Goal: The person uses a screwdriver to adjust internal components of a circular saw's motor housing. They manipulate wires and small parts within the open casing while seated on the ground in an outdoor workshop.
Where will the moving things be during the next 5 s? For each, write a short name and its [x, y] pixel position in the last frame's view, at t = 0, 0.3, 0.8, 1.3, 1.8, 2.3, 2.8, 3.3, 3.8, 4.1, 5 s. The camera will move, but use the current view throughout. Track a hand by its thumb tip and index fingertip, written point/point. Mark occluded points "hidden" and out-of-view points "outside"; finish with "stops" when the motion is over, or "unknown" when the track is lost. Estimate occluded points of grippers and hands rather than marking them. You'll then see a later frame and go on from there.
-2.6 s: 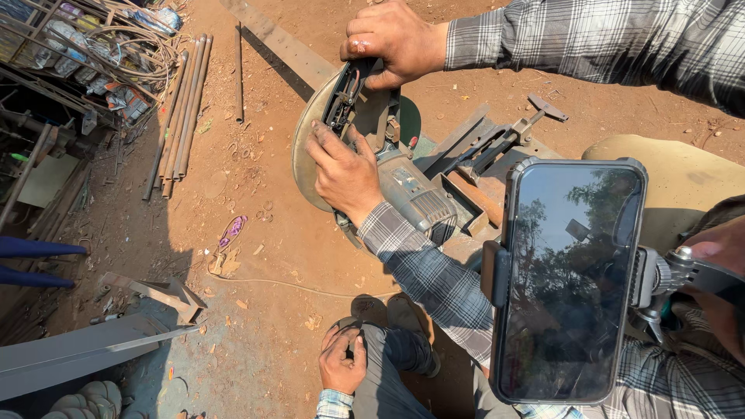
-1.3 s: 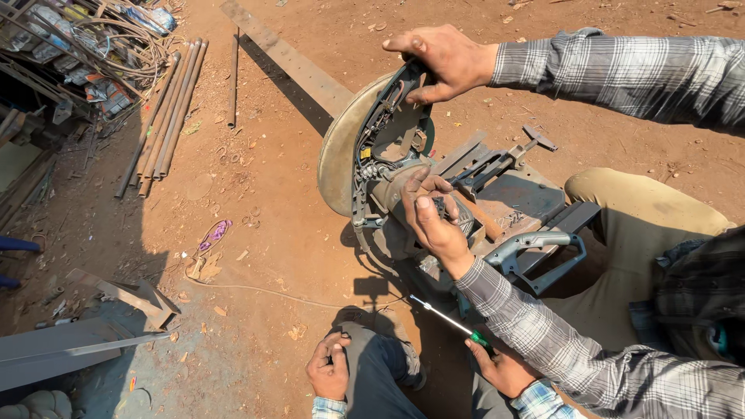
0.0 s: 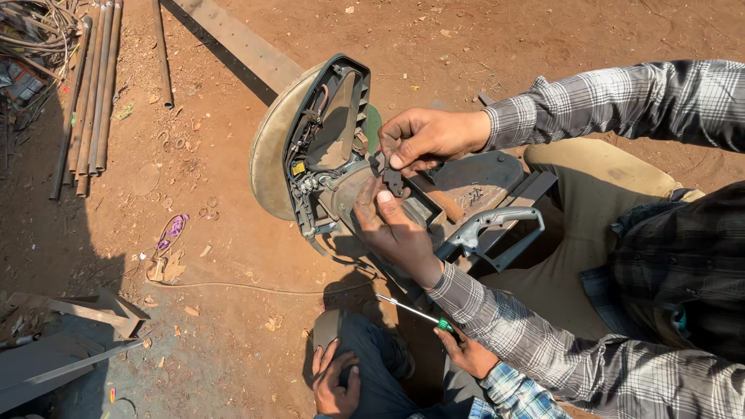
right hand: [404, 194]/[389, 187] [410, 186]/[398, 182] [438, 322]/[444, 307] [439, 325]/[443, 308] [439, 326]/[443, 308] [440, 327]/[444, 307] [442, 330]/[447, 312] [447, 330]/[454, 311] stops

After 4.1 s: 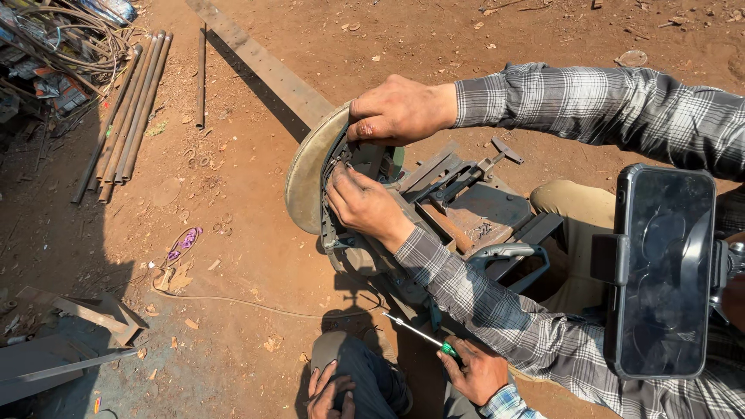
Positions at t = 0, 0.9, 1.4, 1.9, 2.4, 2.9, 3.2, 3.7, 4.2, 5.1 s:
left hand: [345, 397]/[347, 384] [346, 391]/[349, 380] [354, 382]/[351, 370] [379, 207]/[355, 169] [341, 307]/[329, 278] [376, 392]/[371, 368] [377, 384]/[370, 363] [371, 384]/[365, 364] [359, 393]/[355, 369] [358, 392]/[362, 372]

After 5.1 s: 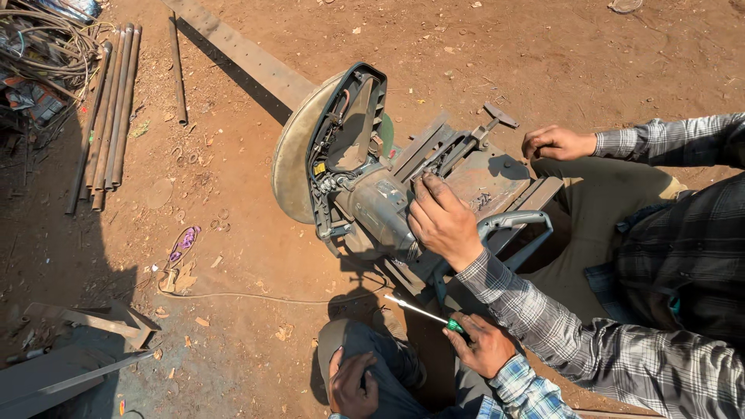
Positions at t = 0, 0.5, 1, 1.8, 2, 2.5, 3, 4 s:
green-handled screwdriver: [433, 317] [416, 323] [450, 396] [439, 393] [441, 394] [449, 388] [453, 389] [450, 403]
left hand: [366, 374]/[368, 354] [364, 356]/[363, 348] [421, 213]/[447, 209] [349, 339]/[343, 316] [356, 347]/[353, 326] [358, 345]/[355, 326] [363, 340]/[359, 320] [365, 347]/[360, 326]
right hand: [448, 334]/[452, 314] [436, 339]/[439, 320] [458, 408]/[463, 392] [445, 408]/[454, 394] [447, 410]/[457, 397] [456, 401]/[466, 389] [459, 403]/[469, 389] [449, 234]/[430, 234]

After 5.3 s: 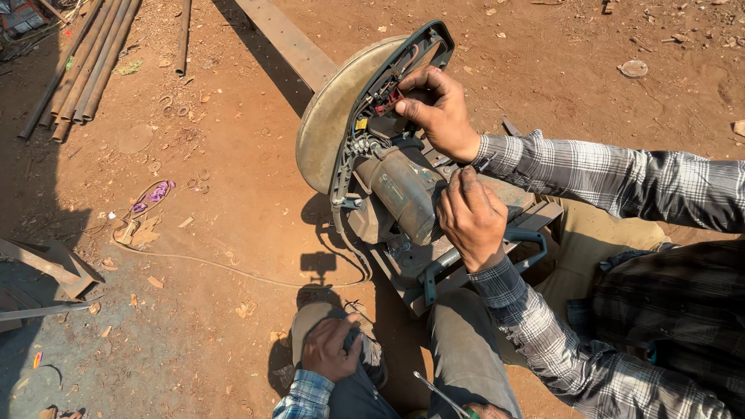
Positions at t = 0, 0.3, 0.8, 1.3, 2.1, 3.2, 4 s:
green-handled screwdriver: [452, 403] [448, 399] [448, 397] [454, 399] [456, 396] [440, 393] [437, 391]
left hand: [358, 335]/[355, 316] [358, 337]/[354, 317] [357, 338]/[352, 316] [357, 338]/[352, 316] [357, 331]/[355, 306] [346, 332]/[345, 306] [344, 330]/[341, 308]
right hand: [478, 185]/[464, 176] [479, 187]/[464, 178] [484, 185]/[479, 175] [470, 178]/[467, 167] [458, 339]/[469, 325] [452, 414]/[457, 396] [452, 413]/[456, 398]

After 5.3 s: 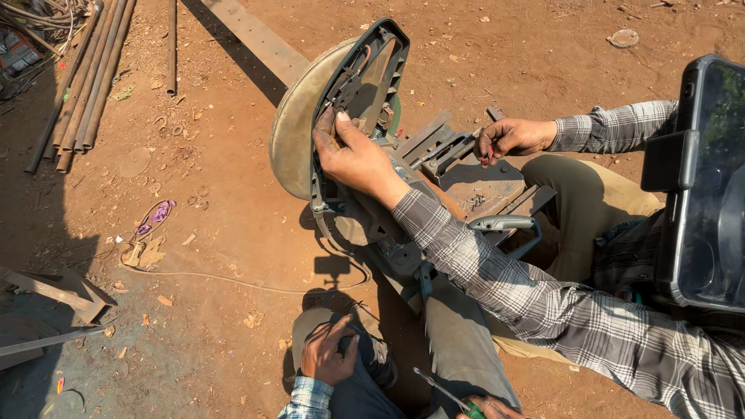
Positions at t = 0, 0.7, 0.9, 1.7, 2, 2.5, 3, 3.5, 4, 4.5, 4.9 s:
green-handled screwdriver: [455, 398] [412, 385] [414, 383] [426, 369] [434, 366] [448, 356] stops
left hand: [355, 339]/[350, 324] [346, 337]/[342, 317] [343, 335]/[340, 317] [346, 333]/[341, 310] [351, 332]/[345, 313] [336, 319]/[326, 301] [319, 312]/[310, 298] [318, 310]/[308, 298] [319, 311]/[318, 305] [317, 310]/[320, 308] [313, 308]/[306, 295]
right hand: [443, 381]/[459, 368] [354, 137]/[347, 132] [360, 145]/[352, 141] [425, 354]/[429, 345] [357, 146]/[352, 146] [354, 142]/[350, 141] [360, 136]/[356, 135] [347, 144]/[341, 142] [360, 136]/[357, 135] [364, 132]/[358, 129] [358, 134]/[355, 132]

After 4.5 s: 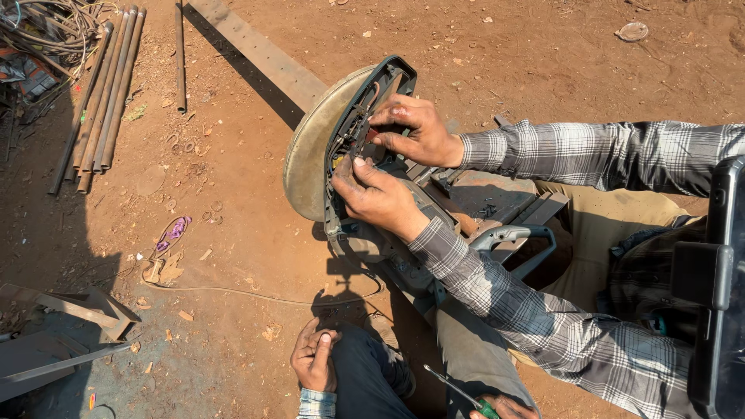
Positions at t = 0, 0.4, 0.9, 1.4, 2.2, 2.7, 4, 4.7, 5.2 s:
green-handled screwdriver: [468, 398] [469, 396] [463, 405] [415, 408] [473, 400] [477, 402] [476, 399] [478, 397] [480, 407]
left hand: [326, 334]/[330, 330] [323, 332]/[315, 318] [321, 334]/[316, 321] [347, 352]/[342, 341] [336, 342]/[326, 326] [337, 344]/[328, 329] [326, 348]/[321, 331] [323, 349]/[319, 332] [329, 351]/[325, 336]
right hand: [362, 156]/[356, 154] [356, 159]/[352, 158] [362, 160]/[353, 157] [396, 283]/[394, 281] [478, 415]/[488, 401] [481, 416]/[489, 405] [484, 415]/[495, 403] [484, 412]/[491, 394] [476, 393]/[480, 381]

